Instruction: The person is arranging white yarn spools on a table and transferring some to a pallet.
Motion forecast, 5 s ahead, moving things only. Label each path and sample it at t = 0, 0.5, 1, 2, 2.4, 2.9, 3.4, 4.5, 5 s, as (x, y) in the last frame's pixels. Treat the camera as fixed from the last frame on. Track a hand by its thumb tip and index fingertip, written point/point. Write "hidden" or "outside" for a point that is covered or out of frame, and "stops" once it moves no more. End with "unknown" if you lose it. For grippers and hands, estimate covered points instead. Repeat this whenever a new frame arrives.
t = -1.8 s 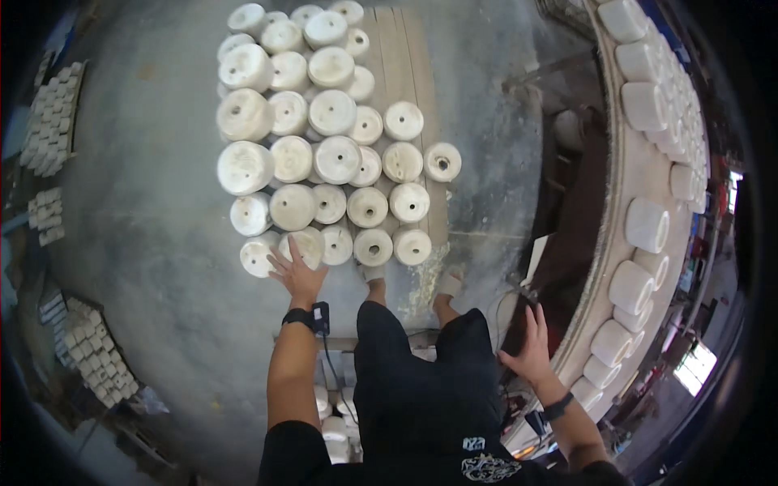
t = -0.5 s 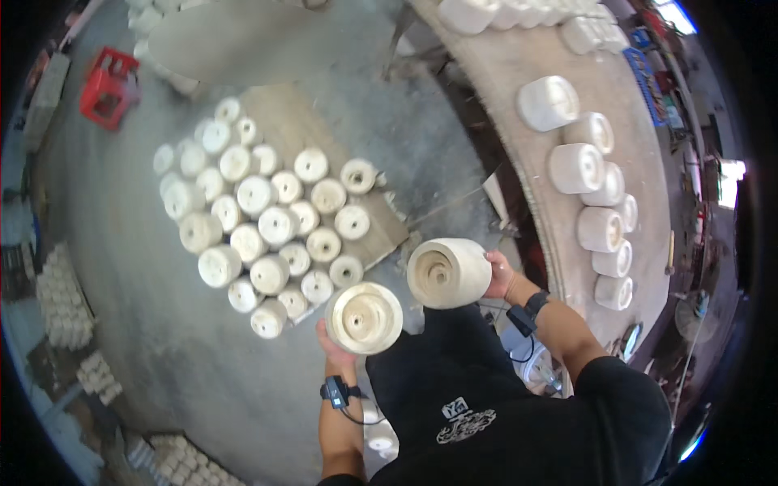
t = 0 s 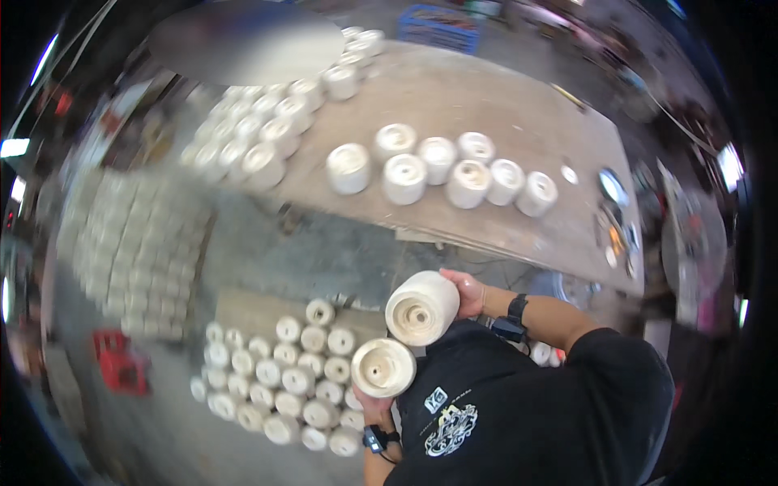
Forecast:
white cylindrical spool: (383, 367) (379, 318) (408, 268) (477, 241) (486, 224) (487, 226) (493, 216) stops
white cylindrical spool: (422, 309) (508, 289) (517, 227) (529, 213) stops
white cylindrical spool: (342, 341) (342, 341) (342, 341) (342, 341) (342, 341) (342, 341) (342, 341) (344, 344) (365, 331)
left hand: (353, 367)/(371, 349) (355, 312)/(375, 302) (388, 262)/(405, 256) (440, 239)/(455, 244) (396, 326)/(403, 332) (423, 395)/(429, 399) (396, 392)/(393, 395) (400, 369)/(371, 375) (388, 370)/(373, 382)
right hand: (440, 270)/(419, 288) (533, 279)/(510, 278) (539, 226)/(519, 235) (501, 260)/(480, 214) (491, 255)/(476, 214) (497, 240)/(477, 205) (472, 267)/(443, 239) (370, 345)/(342, 336) (367, 327)/(370, 309)

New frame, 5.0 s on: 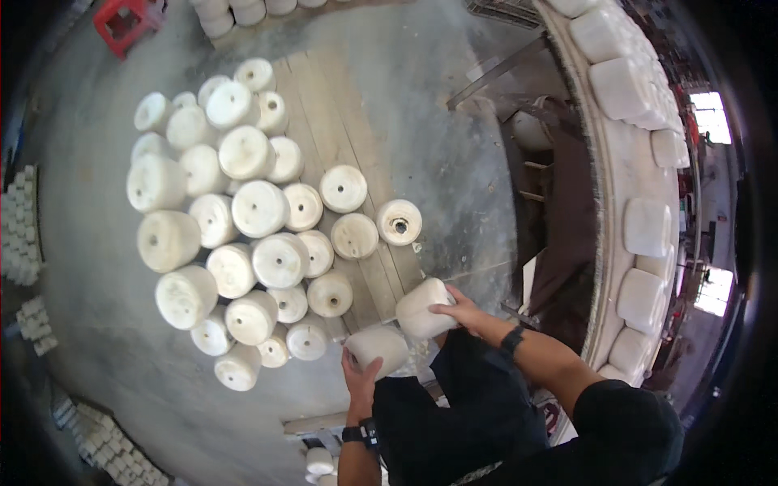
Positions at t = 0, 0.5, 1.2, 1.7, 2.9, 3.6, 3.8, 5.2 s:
white cylindrical spool: (377, 350) (427, 397) (549, 326) (613, 188) (623, 176) (645, 174) stops
white cylindrical spool: (425, 309) (577, 409) (625, 356) hidden (656, 247) (645, 231) stops
white cylindrical spool: (647, 227) (647, 227) (647, 227) (647, 227) hidden (666, 191) (641, 174) (655, 176)
left hand: (382, 360)/(346, 343) (365, 395)/(416, 363) (561, 300)/(561, 303) (620, 158)/(616, 182) (621, 181)/(611, 147) (659, 200)/(681, 180) (634, 186)/(655, 173) (596, 98)/(570, 94)
right hand: (430, 306)/(440, 284) (608, 379)/(564, 376) (640, 345)/(625, 334) unknown

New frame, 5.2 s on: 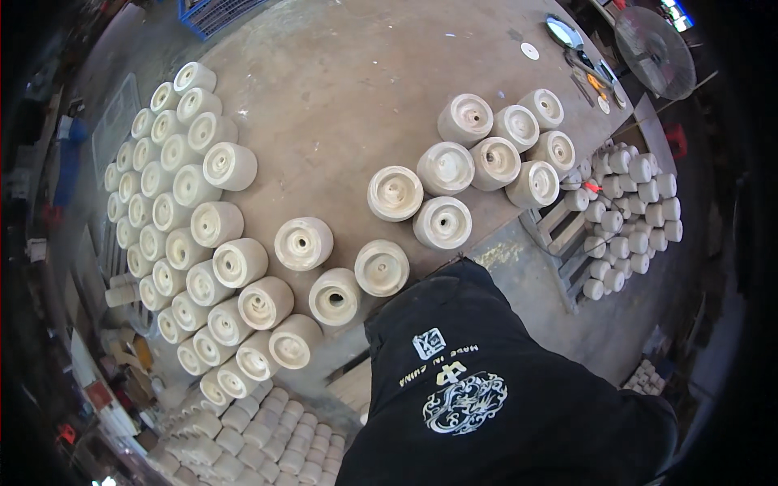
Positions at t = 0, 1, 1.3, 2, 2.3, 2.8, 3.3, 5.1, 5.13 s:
white cylindrical spool: (466, 119) (466, 119) (466, 119) (463, 118) (456, 90) outside (235, 48) (235, 58) (236, 56)
white cylindrical spool: (445, 168) (445, 168) (445, 168) (445, 165) (450, 138) outside (236, 86) (218, 84) (218, 84)
left hand: (372, 406)/(368, 399) (322, 324)/(316, 288) (215, 242)/(213, 228) (299, 230)/(286, 224) (224, 248)/(208, 231) (234, 211)/(210, 198) (237, 219)/(214, 205) (233, 228)/(211, 213) (234, 228)/(212, 213)
right hand: (553, 405)/(550, 403) (491, 236)/(485, 227) (488, 64)/(485, 48) (463, 155)/(465, 144) (472, 123)/(464, 111) outside (252, 72)/(250, 70) (243, 69)/(242, 59) (244, 66)/(242, 57)

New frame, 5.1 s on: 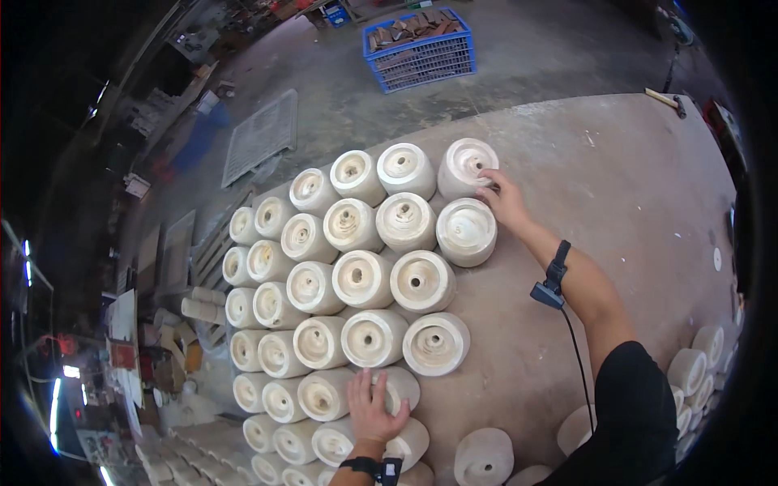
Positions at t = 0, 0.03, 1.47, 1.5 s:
white cylindrical spool: (468, 169) (470, 167) (471, 152) (471, 152)
right hand: (477, 193)/(479, 178) (480, 190)/(480, 175) (499, 162)/(505, 150) (499, 158)/(504, 147)

